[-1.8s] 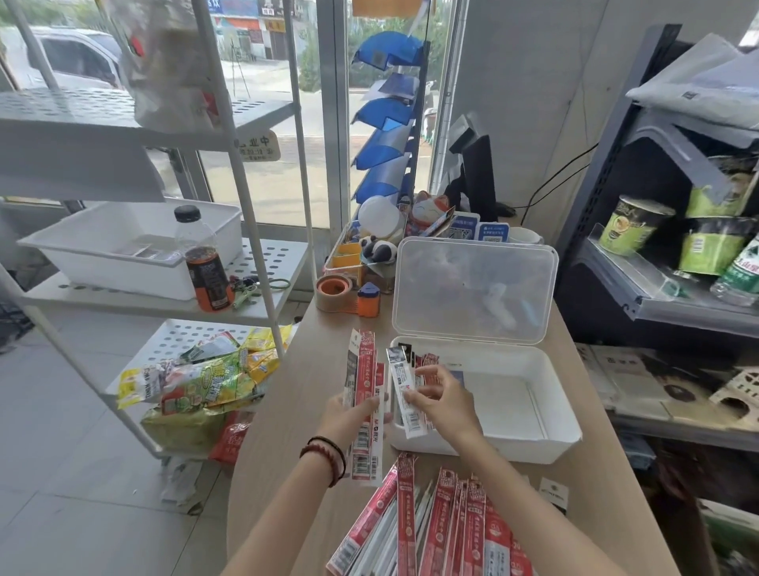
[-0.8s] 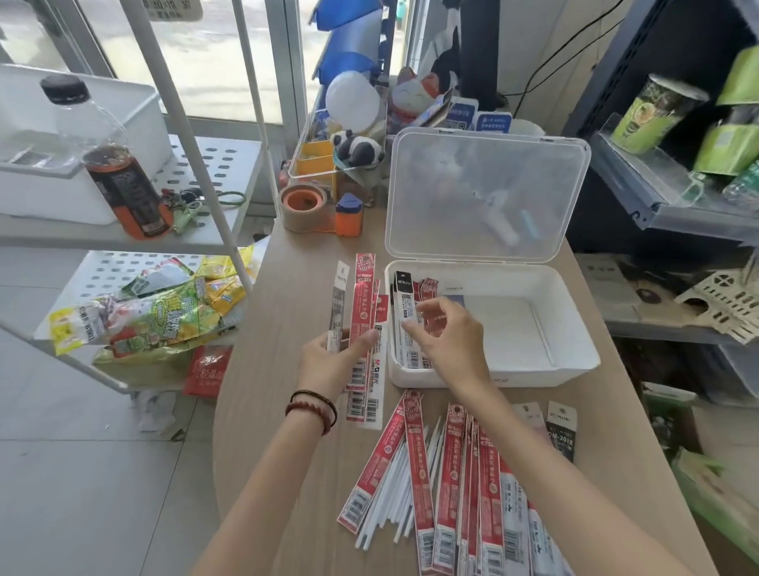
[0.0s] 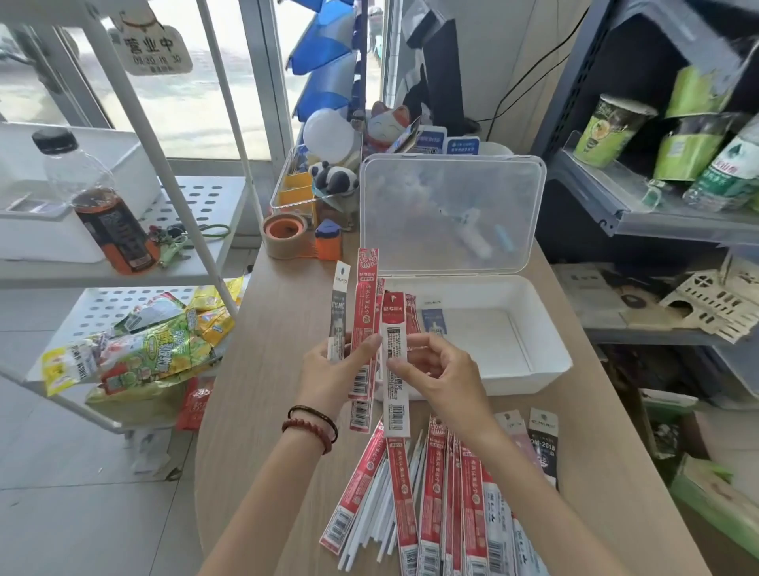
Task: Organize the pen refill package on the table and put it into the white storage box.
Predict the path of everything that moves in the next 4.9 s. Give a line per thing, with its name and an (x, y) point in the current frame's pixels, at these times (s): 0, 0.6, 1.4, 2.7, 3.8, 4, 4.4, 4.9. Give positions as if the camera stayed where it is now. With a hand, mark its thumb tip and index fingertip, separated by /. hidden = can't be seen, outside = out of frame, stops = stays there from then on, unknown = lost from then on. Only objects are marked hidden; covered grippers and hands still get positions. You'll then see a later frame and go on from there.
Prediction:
white refill pack with red top: (395, 362) (407, 325) (383, 333) stops
red refill pack: (364, 318) (362, 317) (350, 316) (424, 322) (445, 355) (445, 355) (445, 355) hidden
red refill pack: (371, 359) (365, 351) (358, 354) (346, 311) (403, 319) (405, 320) (439, 305) (423, 338)
grey refill pack: (337, 323) (331, 322) (320, 337) (327, 339) (379, 323) (384, 319) (362, 341) (347, 329)
left hand: (382, 337)/(372, 339) (375, 329)/(367, 332) (364, 328)/(357, 332) (354, 322)/(365, 325) (406, 330)/(405, 334) (409, 333)/(410, 340) (384, 337)/(392, 351) (357, 332)/(355, 330)
right hand: (388, 361)/(399, 340) (405, 319)/(416, 310) (383, 328)/(403, 305) (425, 308)/(426, 305) (409, 316)/(415, 302) (405, 314)/(412, 300) (441, 297)/(445, 285) (408, 337)/(415, 316)

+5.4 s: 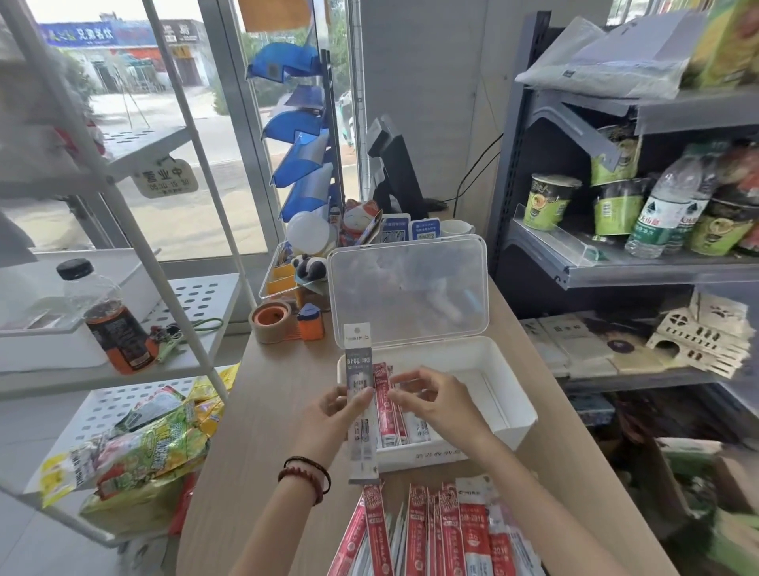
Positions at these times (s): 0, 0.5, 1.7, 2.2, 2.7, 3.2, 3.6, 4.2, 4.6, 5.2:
grey refill pack: (361, 401) (405, 383) (417, 407) stops
bunch of red refill packs: (416, 534) (416, 534) (416, 534) (416, 534) outside outside outside (372, 555) (354, 568) (390, 445)
left hand: (373, 390)/(369, 393) (382, 402)/(376, 390) (351, 554)/(343, 545) (337, 542)/(334, 551) (398, 567)/(363, 544) (399, 558)/(385, 561) outside/(383, 531) (389, 557)/(383, 547) (386, 556)/(383, 554) (419, 446)/(419, 446)
right hand: (387, 393)/(390, 381) (414, 398)/(416, 380) (463, 553)/(466, 520) (458, 558)/(459, 518) (459, 565)/(461, 523) (458, 563)/(460, 519) (460, 562)/(478, 501) (459, 570)/(474, 509) (423, 548)/(427, 509) (413, 430)/(418, 425)

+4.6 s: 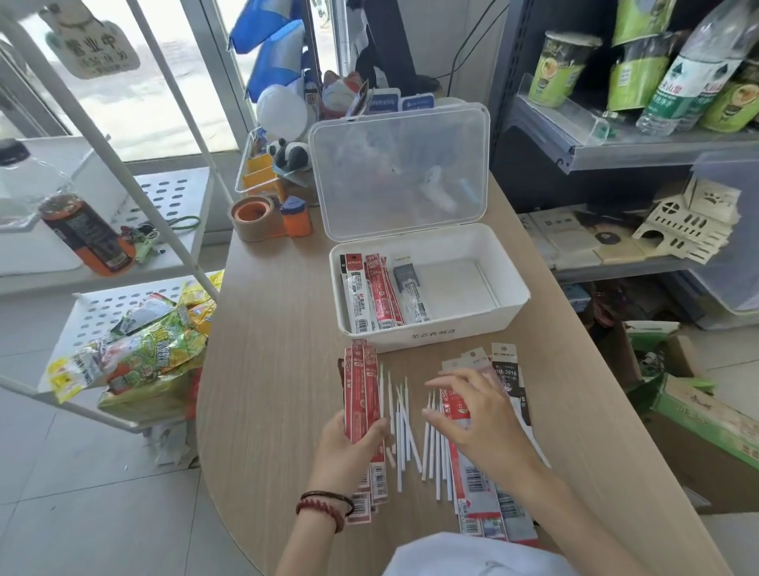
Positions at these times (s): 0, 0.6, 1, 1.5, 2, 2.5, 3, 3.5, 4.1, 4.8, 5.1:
bunch of red refill packs: (362, 422) (391, 320) (370, 271) (380, 272) (387, 278) (388, 282) (385, 284) (384, 284) (379, 278) (370, 275) (367, 277)
thin white pen refill: hidden (417, 298) (454, 270) (459, 290) hidden hidden hidden hidden hidden hidden hidden
thin white pen refill: hidden hidden hidden hidden hidden (415, 270) (444, 274) (457, 293) hidden hidden hidden
thin white pen refill: hidden hidden hidden hidden hidden hidden hidden hidden hidden (405, 313) (411, 298)
left hand: (388, 416)/(385, 414) (418, 322)/(418, 322) (397, 275)/(390, 273) (411, 273)/(401, 273) (410, 281)/(402, 280) (418, 286)/(410, 282) (416, 286)/(404, 281) (413, 284)/(400, 281) (407, 281)/(398, 281) (401, 271)/(392, 272) (394, 273)/(388, 272)
right hand: (421, 407)/(423, 377) (412, 309)/(415, 305) (449, 262)/(452, 262) (457, 288)/(459, 289) (443, 270)/(451, 276) (403, 264)/(406, 269) (437, 252)/(440, 253) (445, 278)/(452, 285) (426, 265)/(430, 264) (396, 300)/(397, 283) (403, 291)/(403, 278)

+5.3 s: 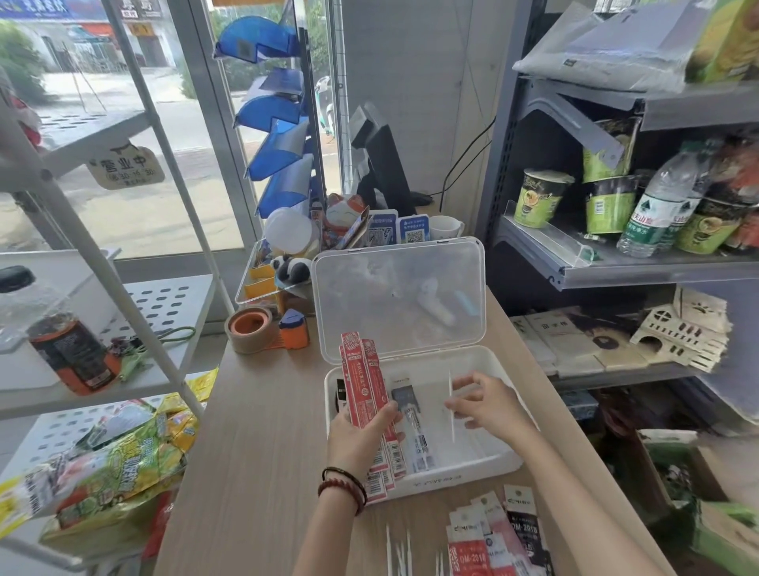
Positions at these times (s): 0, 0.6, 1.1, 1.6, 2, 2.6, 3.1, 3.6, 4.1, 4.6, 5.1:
bunch of red refill packs: (368, 410) (369, 412) (372, 413) (373, 411) (373, 410) (377, 411) (383, 412) (383, 411) (378, 410) (380, 415) (374, 409)
thin white pen refill: (452, 407) (464, 423) hidden hidden hidden hidden hidden hidden hidden hidden hidden
thin white pen refill: hidden hidden (399, 400) (456, 411) (469, 418) hidden hidden hidden hidden hidden hidden
thin white pen refill: hidden hidden hidden hidden hidden (406, 417) (432, 394) (458, 424) hidden hidden hidden
thin white pen refill: hidden hidden hidden hidden hidden hidden hidden hidden hidden (411, 426) (451, 419)
left hand: (397, 406)/(390, 403) (399, 405)/(394, 403) (402, 405)/(396, 405) (405, 403)/(397, 404) (397, 402)/(393, 401) (405, 404)/(399, 405) (412, 409)/(407, 408) (412, 407)/(405, 405) (406, 406)/(402, 406) (405, 410)/(401, 409) (403, 404)/(394, 401)
right hand: (445, 403)/(452, 390) (464, 426)/(467, 411) (402, 396)/(401, 394) (452, 390)/(452, 395) (464, 416)/(466, 418) (407, 398)/(402, 403) (431, 387)/(429, 387) (462, 419)/(458, 421) (408, 399)/(413, 406) (404, 419)/(406, 415) (451, 424)/(448, 422)

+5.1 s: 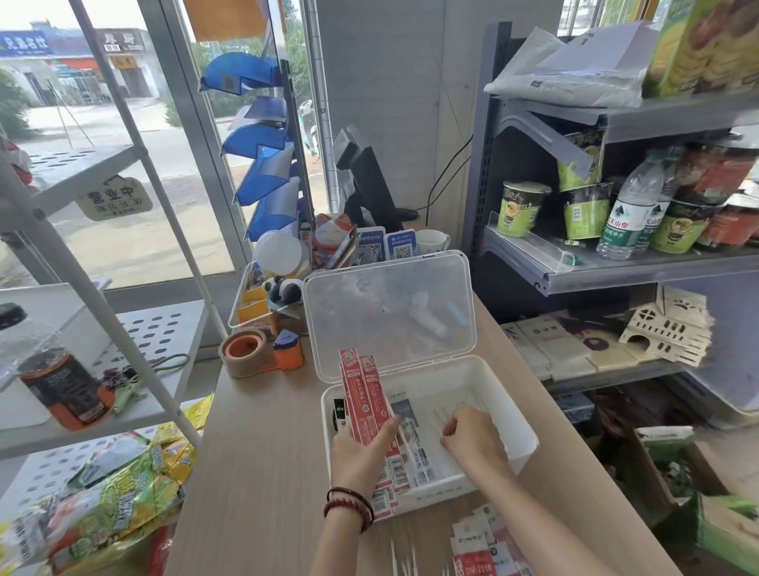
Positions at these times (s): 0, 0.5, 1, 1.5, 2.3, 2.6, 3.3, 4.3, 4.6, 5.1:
thin white pen refill: hidden hidden (406, 420) (446, 434) hidden hidden hidden hidden hidden hidden
thin white pen refill: hidden hidden hidden hidden hidden (403, 431) (445, 432) hidden hidden hidden
right hand: (449, 435)/(446, 433) (408, 406)/(411, 413) (405, 420)/(405, 420) (441, 434)/(445, 439) (395, 429)/(404, 429) (400, 432)/(402, 426) (452, 434)/(449, 437) (400, 414)/(394, 410) (398, 420)/(393, 410) (398, 412)/(397, 413)

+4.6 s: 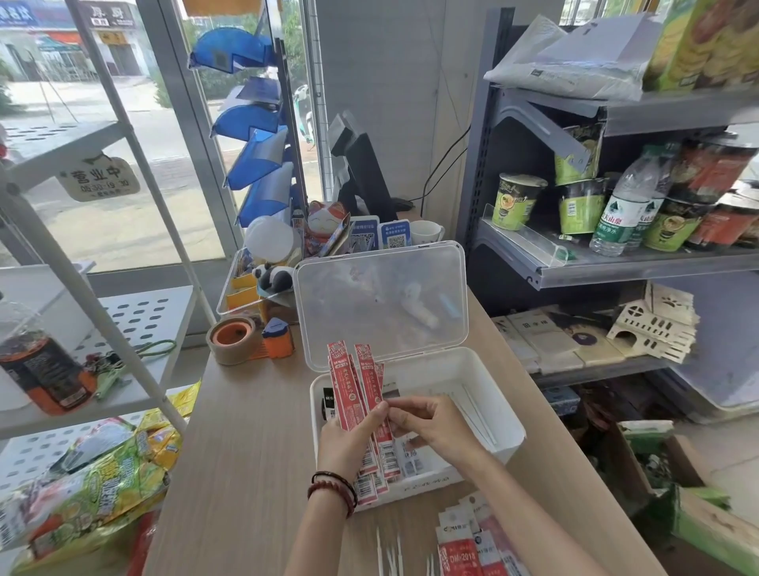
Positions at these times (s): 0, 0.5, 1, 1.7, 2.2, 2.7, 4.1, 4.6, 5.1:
bunch of red refill packs: (358, 419) (360, 420) (363, 420) (366, 421) (362, 421) (360, 421) (364, 428) (356, 428) (322, 427)
thin white pen refill: hidden hidden (386, 403) (398, 420) (443, 432) hidden hidden hidden hidden
red refill pack: hidden (386, 402) (387, 401) (389, 405) (382, 401) (382, 401) (390, 405) (394, 405) (400, 395)
left hand: (388, 405)/(384, 406) (384, 413)/(388, 414) (394, 417)/(392, 414) (394, 425)/(388, 423) (392, 416)/(384, 417) (388, 417)/(382, 417) (392, 424)/(384, 425) (383, 415)/(384, 406) (355, 413)/(354, 418)
right hand: (387, 410)/(382, 400) (387, 403)/(387, 403) (386, 398)/(391, 401) (389, 399)/(391, 407) (427, 440)/(433, 430) (402, 404)/(405, 403) (416, 406)/(417, 390) (386, 407)/(366, 406) (402, 369)/(402, 374)

